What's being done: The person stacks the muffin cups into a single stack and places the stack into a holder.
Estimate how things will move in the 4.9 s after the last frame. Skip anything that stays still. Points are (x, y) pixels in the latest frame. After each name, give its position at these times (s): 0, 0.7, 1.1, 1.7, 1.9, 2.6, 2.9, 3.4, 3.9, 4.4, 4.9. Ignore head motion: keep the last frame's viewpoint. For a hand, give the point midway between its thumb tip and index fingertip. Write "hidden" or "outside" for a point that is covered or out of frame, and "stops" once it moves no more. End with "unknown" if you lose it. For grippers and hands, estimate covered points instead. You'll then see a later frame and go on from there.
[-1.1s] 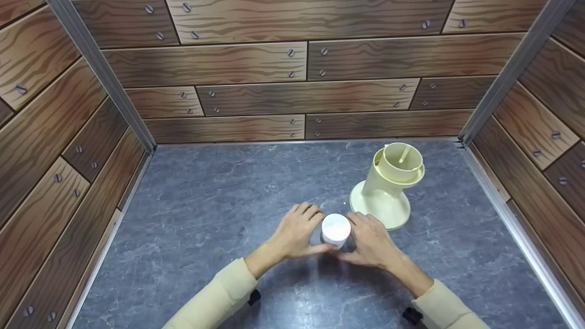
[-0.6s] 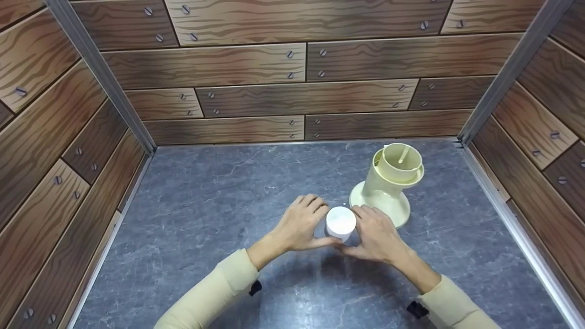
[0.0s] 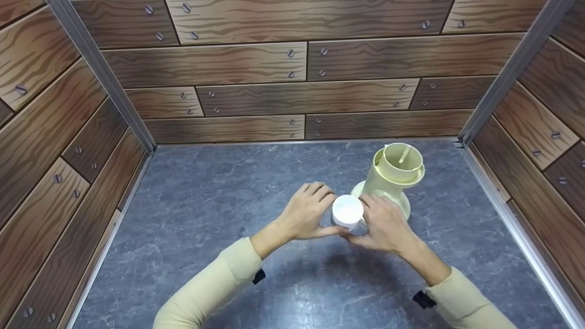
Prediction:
stack of white muffin cups: (347, 213) (362, 197) (372, 186) (387, 169) (393, 163) (404, 150) (407, 146) (414, 144) stops
left hand: (350, 218) (363, 204) (371, 193) (385, 177) (389, 172) (399, 159) (403, 155) stops
right hand: (354, 222) (367, 208) (379, 198) (392, 181) (397, 175) (408, 167) (413, 164) (418, 162) stops

